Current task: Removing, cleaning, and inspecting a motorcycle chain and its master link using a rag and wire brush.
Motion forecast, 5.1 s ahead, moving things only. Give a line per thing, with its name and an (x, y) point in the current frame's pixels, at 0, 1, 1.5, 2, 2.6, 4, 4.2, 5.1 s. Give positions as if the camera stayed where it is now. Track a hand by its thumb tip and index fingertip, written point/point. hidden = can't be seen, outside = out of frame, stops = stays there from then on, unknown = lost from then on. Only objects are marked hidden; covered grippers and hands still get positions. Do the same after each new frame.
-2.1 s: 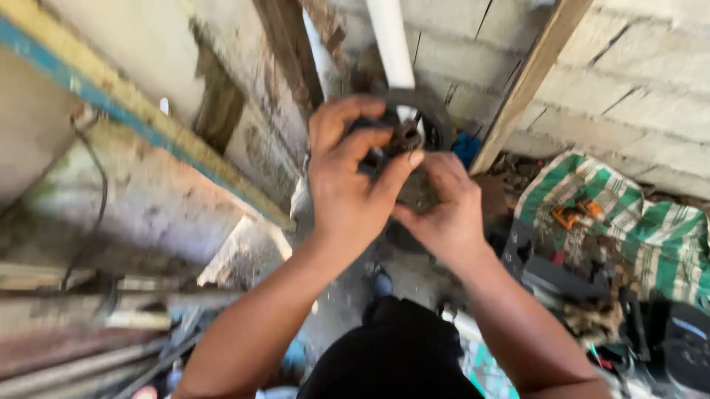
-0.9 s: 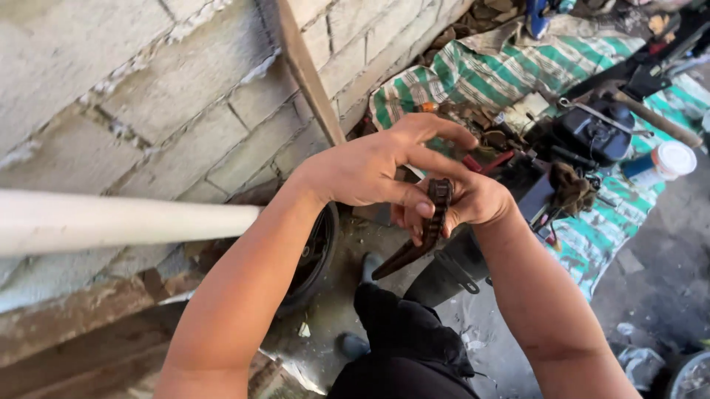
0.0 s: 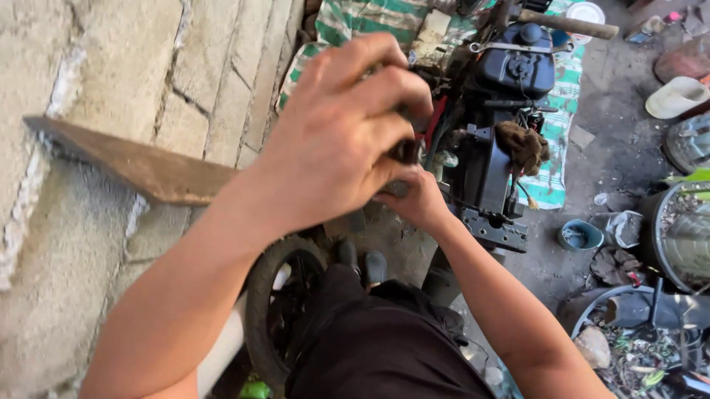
motorcycle drive chain: (408, 155) (324, 48) outside outside outside (404, 141) (412, 146) (421, 151)
right hand: (380, 200)/(381, 177) (383, 90)/(386, 72) outside (416, 39)/(424, 34) (412, 57)/(424, 54) (376, 238)/(383, 233) (408, 237)/(414, 232) (403, 247)/(404, 243)

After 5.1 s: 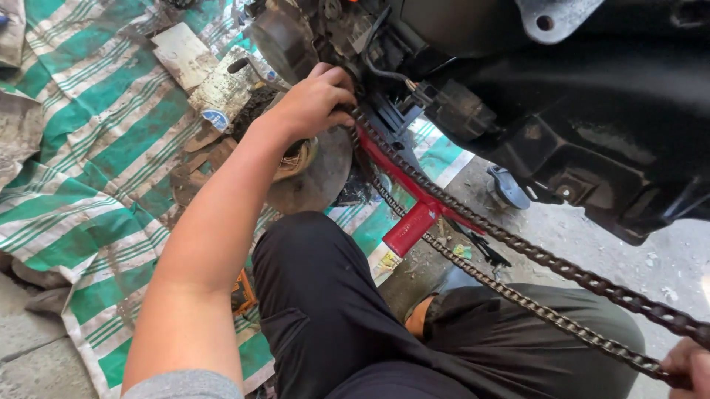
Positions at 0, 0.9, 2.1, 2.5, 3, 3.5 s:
motorcycle drive chain: (488, 244) (485, 238) (466, 214) (468, 207) (464, 200) (450, 207)
left hand: (349, 124)/(353, 106) (336, 118)/(340, 102) (338, 96)/(339, 84) (340, 90)/(340, 77) (349, 95)/(350, 84) (346, 79)/(350, 80)
right hand: (672, 369)/(672, 368) (674, 339)/(652, 340) (601, 284)/(611, 271) (661, 301)/(633, 303) unknown

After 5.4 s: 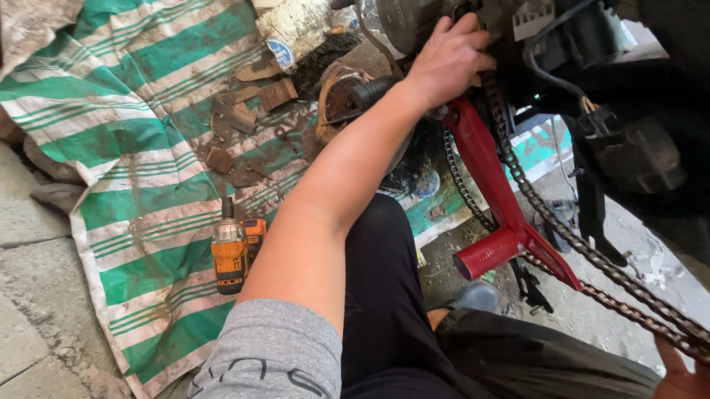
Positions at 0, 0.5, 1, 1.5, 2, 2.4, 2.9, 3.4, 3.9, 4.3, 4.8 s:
motorcycle drive chain: (549, 222) (557, 210) (560, 206) (552, 201) (552, 191) (545, 206) (544, 198) (543, 199) (552, 192) (555, 196) (550, 190)
left hand: (475, 81)/(488, 66) (476, 57)/(480, 46) (469, 45)/(467, 37) (445, 23)/(449, 13) (462, 30)/(465, 17) (454, 31)/(459, 14) (460, 22)/(456, 20) (462, 20)/(463, 9) (461, 27)/(457, 23) (467, 36)/(459, 34) (448, 44)/(461, 31)

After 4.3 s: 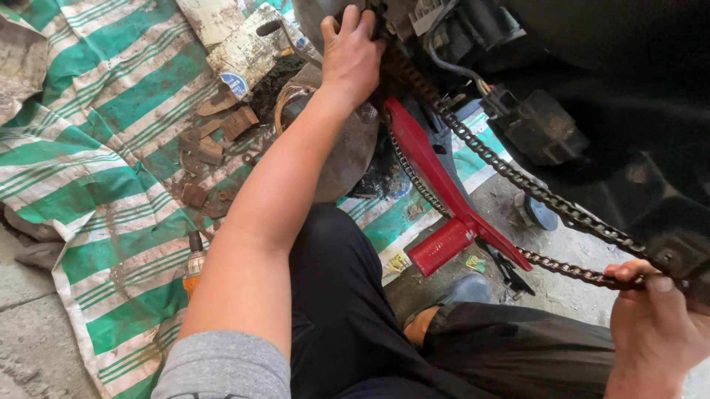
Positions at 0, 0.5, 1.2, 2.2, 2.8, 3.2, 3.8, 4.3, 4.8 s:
motorcycle drive chain: (505, 177) (506, 174) (506, 180) (530, 181) (531, 181) (522, 177) (519, 175) (516, 195) (516, 195)
left hand: (382, 41)/(376, 42) (367, 53)/(377, 38) (365, 60)/(383, 27) (497, 309)/(504, 304) (496, 317)/(502, 306) (493, 315)/(496, 302) (484, 297)/(481, 285) (472, 288)/(473, 275) (460, 279)/(453, 263)
right hand: (657, 285)/(652, 273) (656, 269)/(652, 264) (591, 287)/(591, 278) (532, 283)/(538, 283) (534, 288)/(538, 290) (535, 274)/(540, 268) (525, 258)/(530, 246) (548, 245)/(553, 238) (549, 238)/(561, 250)

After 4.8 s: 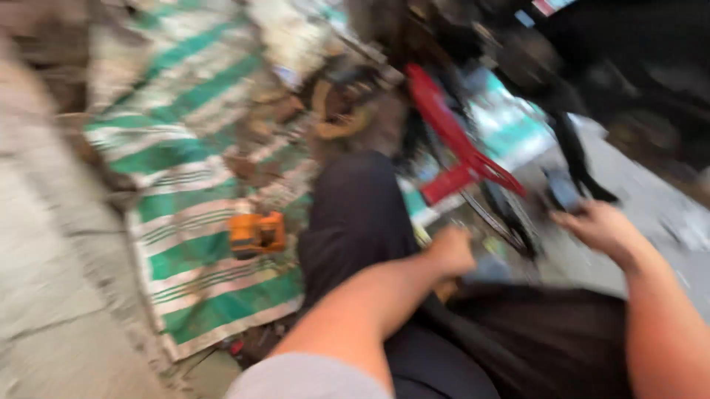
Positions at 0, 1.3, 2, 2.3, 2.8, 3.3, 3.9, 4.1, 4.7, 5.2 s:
left hand: (471, 262)/(467, 250) (477, 265)/(485, 248) (478, 265)/(483, 251) (475, 260)/(478, 247) (477, 261)/(481, 245) (477, 263)/(478, 250) (479, 261)/(481, 248) (482, 258)/(483, 245) stops
right hand: (556, 218)/(573, 232) (637, 220)/(635, 222) (634, 208)/(614, 200) (615, 215)/(606, 214) (610, 218)/(613, 217) (608, 219)/(610, 220) (610, 220)/(611, 222) (610, 219)/(613, 221) (618, 219)/(619, 220) (621, 220)/(619, 218)

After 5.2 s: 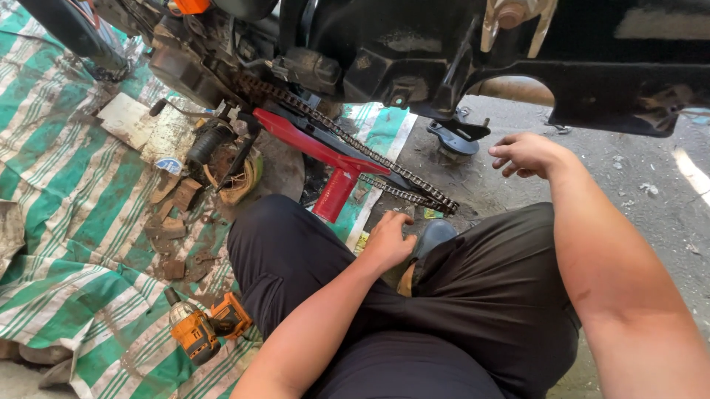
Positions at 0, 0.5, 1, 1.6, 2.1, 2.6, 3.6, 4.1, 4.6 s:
left hand: (414, 238)/(411, 225) (413, 239)/(412, 225) (418, 234)/(420, 217) (426, 238)/(429, 217) (364, 223)/(355, 188) (275, 209)/(282, 189) (316, 181)/(323, 187) (312, 175)/(330, 179) (316, 170)/(328, 173)
right hand: (494, 151)/(496, 150) (494, 152)/(498, 150) (491, 153)/(494, 154) (492, 157)/(499, 158) (461, 145)/(458, 133) (447, 127)/(427, 117) (403, 132)/(396, 128) (435, 119)/(421, 112) (452, 106)/(454, 103)

